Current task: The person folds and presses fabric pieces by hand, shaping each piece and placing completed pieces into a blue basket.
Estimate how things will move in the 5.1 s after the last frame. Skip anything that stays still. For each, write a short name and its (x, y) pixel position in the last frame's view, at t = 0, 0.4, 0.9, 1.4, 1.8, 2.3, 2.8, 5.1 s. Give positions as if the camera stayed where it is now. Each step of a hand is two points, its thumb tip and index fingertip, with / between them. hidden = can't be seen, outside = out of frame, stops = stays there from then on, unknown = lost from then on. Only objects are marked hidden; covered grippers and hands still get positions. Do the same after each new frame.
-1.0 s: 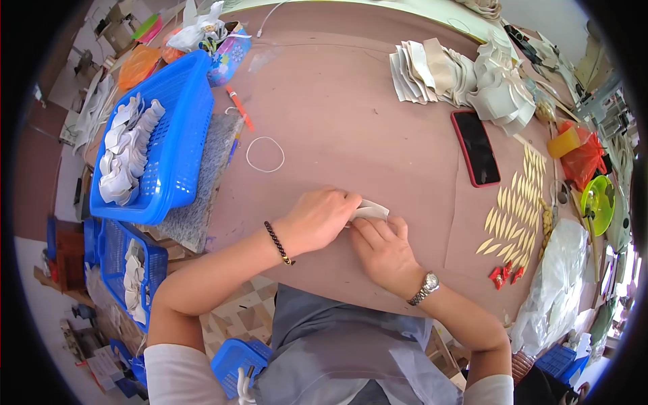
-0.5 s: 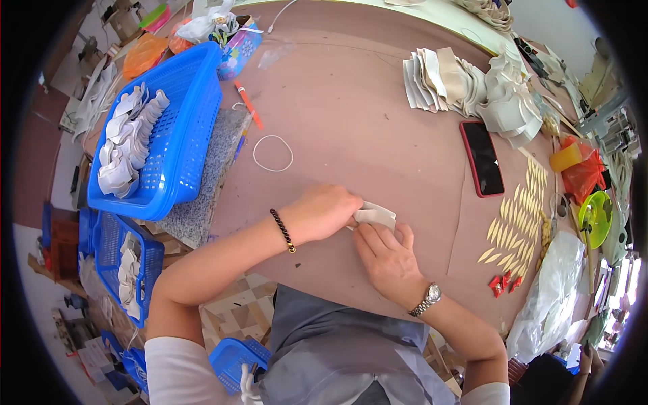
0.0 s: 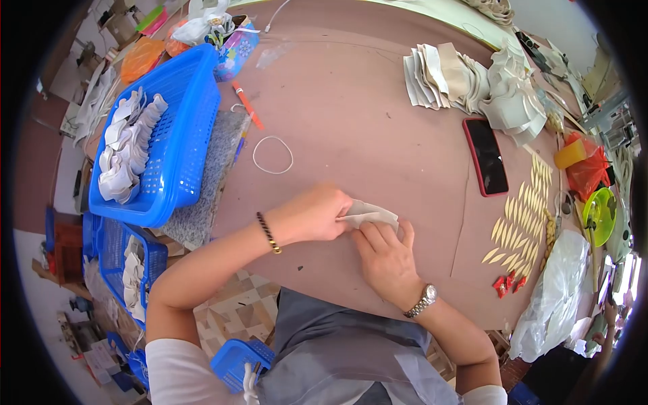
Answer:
left hand: (345, 226)/(333, 219) (340, 239)/(337, 229) (343, 222)/(339, 213) (338, 222)/(329, 215) (334, 222)/(324, 216) (331, 227)/(325, 220) (330, 218)/(320, 212) unknown
right hand: (367, 248)/(359, 233) (369, 249)/(360, 233) (363, 255)/(356, 232) (353, 258)/(355, 234) (347, 251)/(348, 226) (346, 254)/(348, 230) (347, 252)/(347, 224) unknown

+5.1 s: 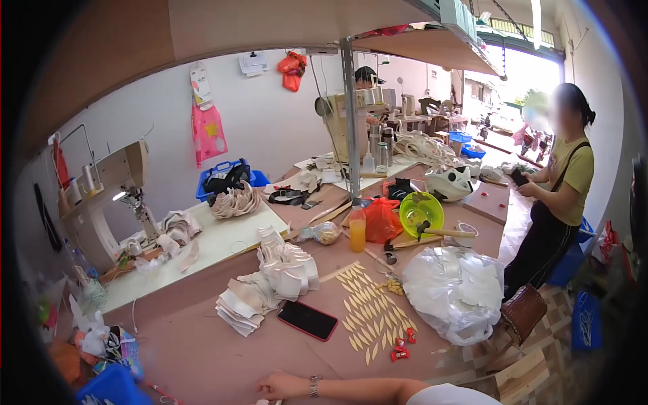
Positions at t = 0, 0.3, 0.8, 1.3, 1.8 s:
beige and white fabric piece: hidden (251, 393) (253, 391) outside outside

